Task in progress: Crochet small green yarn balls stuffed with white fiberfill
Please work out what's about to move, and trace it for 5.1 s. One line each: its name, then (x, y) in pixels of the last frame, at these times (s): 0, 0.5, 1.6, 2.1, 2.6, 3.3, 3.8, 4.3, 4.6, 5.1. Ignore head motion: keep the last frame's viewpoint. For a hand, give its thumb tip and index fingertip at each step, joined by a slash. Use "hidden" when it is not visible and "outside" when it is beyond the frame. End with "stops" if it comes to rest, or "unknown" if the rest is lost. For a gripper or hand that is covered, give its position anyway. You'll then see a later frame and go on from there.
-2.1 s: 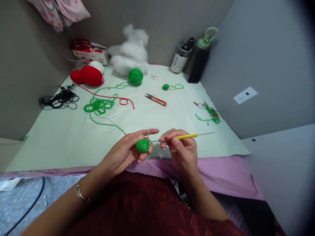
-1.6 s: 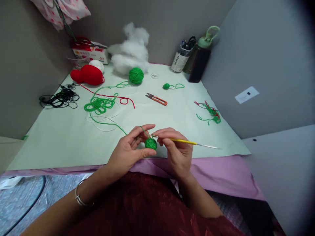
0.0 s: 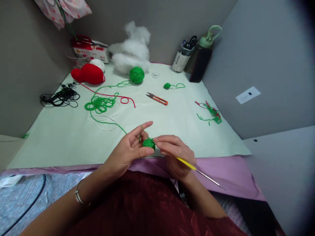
yellow-handled crochet hook: (185, 163) (187, 137) (190, 134) (182, 138) (185, 135) (186, 143) (184, 158) (187, 153) (189, 151) (190, 155)
left hand: (155, 148)/(152, 123) (152, 145)/(150, 121) (147, 137)/(157, 128) (157, 150)/(151, 122) (157, 151)/(155, 126) (155, 147)/(153, 126) (154, 145)/(153, 129) (153, 147)/(151, 123) stops
right hand: (160, 150)/(157, 145) (171, 138)/(166, 138) (174, 132)/(169, 132) (163, 137)/(159, 138) (169, 139)/(162, 141) (166, 141)/(159, 143) (160, 148)/(154, 145) (165, 145)/(159, 142) (169, 145)/(162, 142) (168, 146)/(161, 143)

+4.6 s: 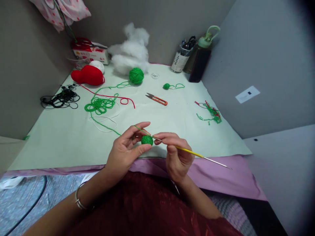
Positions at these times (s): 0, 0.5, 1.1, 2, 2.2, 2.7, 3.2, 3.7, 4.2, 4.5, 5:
yellow-handled crochet hook: (188, 151) (189, 155) (180, 145) (184, 164) (185, 161) (183, 162) (165, 175) (186, 154) (188, 138) (185, 137) (181, 141)
left hand: (151, 145)/(149, 124) (152, 145)/(151, 125) (151, 145)/(150, 130) (150, 144)/(143, 122) (149, 145)/(145, 124) (150, 147)/(147, 131) (151, 144)/(150, 127) (149, 145)/(151, 126) (151, 142)/(154, 128) (150, 145)/(153, 128) (151, 137)/(156, 129)
right hand: (169, 145)/(162, 143) (167, 147)/(160, 144) (159, 145)/(152, 145) (161, 152)/(156, 147) (163, 151)/(156, 147) (161, 150)/(155, 147) (150, 151)/(146, 149) (163, 148)/(158, 145) (170, 137)/(166, 137) (169, 136)/(165, 137) (163, 137)/(158, 135)

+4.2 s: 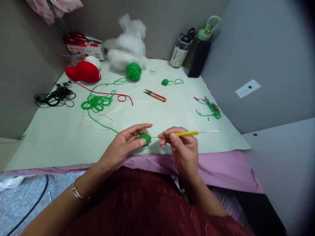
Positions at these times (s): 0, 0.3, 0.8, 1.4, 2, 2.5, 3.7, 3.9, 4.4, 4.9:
yellow-handled crochet hook: (187, 134) (184, 133) (179, 137) (176, 135) (175, 136) (160, 149) (180, 137) (181, 131) (186, 139) (186, 136)
left hand: (149, 140)/(152, 125) (149, 142)/(151, 125) (149, 134)/(155, 126) (149, 136)/(152, 124) (145, 133)/(153, 126) (148, 137)/(148, 121) stops
right hand: (169, 134)/(165, 134) (167, 133)/(163, 134) (161, 134)/(156, 132) (158, 133)/(153, 132) (158, 130)/(153, 129) (150, 138)/(143, 132) (164, 132)/(157, 131) (166, 131)/(158, 131) (170, 133)/(162, 131) (170, 134)/(161, 134)

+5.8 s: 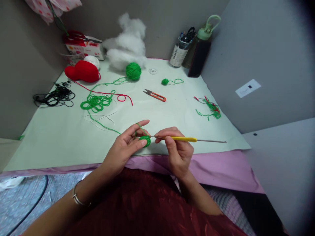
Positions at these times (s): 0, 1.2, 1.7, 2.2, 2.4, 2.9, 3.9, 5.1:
yellow-handled crochet hook: (185, 139) (162, 163) (181, 130) (187, 136) (181, 134) (181, 131) (176, 152) (181, 138)
left hand: (148, 139)/(149, 121) (149, 137)/(149, 122) (146, 133)/(150, 122) (144, 133)/(152, 127) (149, 136)/(153, 125) (145, 136)/(153, 127) (147, 136)/(150, 123) (145, 133)/(151, 123)
right hand: (166, 138)/(157, 137) (152, 145)/(145, 139) (169, 130)/(162, 131) (172, 133)/(164, 133) (167, 133)/(161, 133) (170, 130)/(164, 133) (158, 142)/(153, 136) (166, 134)/(161, 134)

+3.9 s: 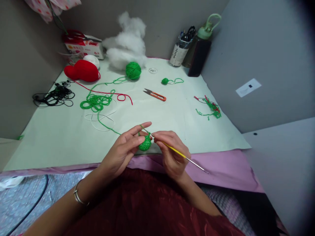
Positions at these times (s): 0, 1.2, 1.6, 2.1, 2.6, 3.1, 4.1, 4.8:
yellow-handled crochet hook: (176, 151) (181, 137) (185, 134) (180, 136) (187, 134) (181, 137) (160, 161) (177, 133)
right hand: (158, 142)/(153, 136) (166, 134)/(161, 134) (173, 131)/(168, 134) (164, 133)/(159, 132) (172, 130)/(167, 130) (165, 134)/(159, 135) (149, 144)/(142, 140) (162, 132)/(154, 131)

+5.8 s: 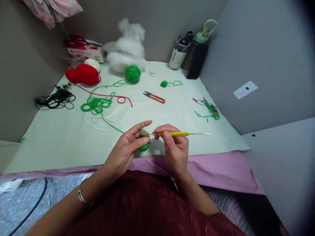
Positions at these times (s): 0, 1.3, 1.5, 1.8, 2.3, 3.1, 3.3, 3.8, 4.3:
small green crocheted ball: (144, 146) (139, 146) (136, 142) (141, 147) (138, 140) (123, 128) (110, 119) (66, 96) (71, 106)
yellow-handled crochet hook: (178, 134) (152, 158) (181, 133) (164, 150) (174, 127) (140, 130) (124, 126) (73, 107) (76, 119)
orange thread snips: (155, 98) (155, 98) (155, 98) (155, 98) (155, 98) (155, 98) (152, 95) (143, 92) (118, 106)
left hand: (150, 136)/(150, 121) (146, 132)/(147, 122) (145, 132)/(146, 121) (148, 133)/(149, 122) (143, 128)/(150, 122) (133, 113)/(131, 105) (122, 100)/(123, 91) (84, 76)/(84, 55) (91, 86)/(92, 68)
right hand: (164, 132)/(156, 132) (149, 141)/(140, 137) (162, 131)/(154, 131) (153, 137)/(146, 133) (159, 125)/(153, 125) (152, 109)/(144, 102) (153, 96)/(153, 94) (147, 87)/(142, 97) (113, 111)/(117, 109)

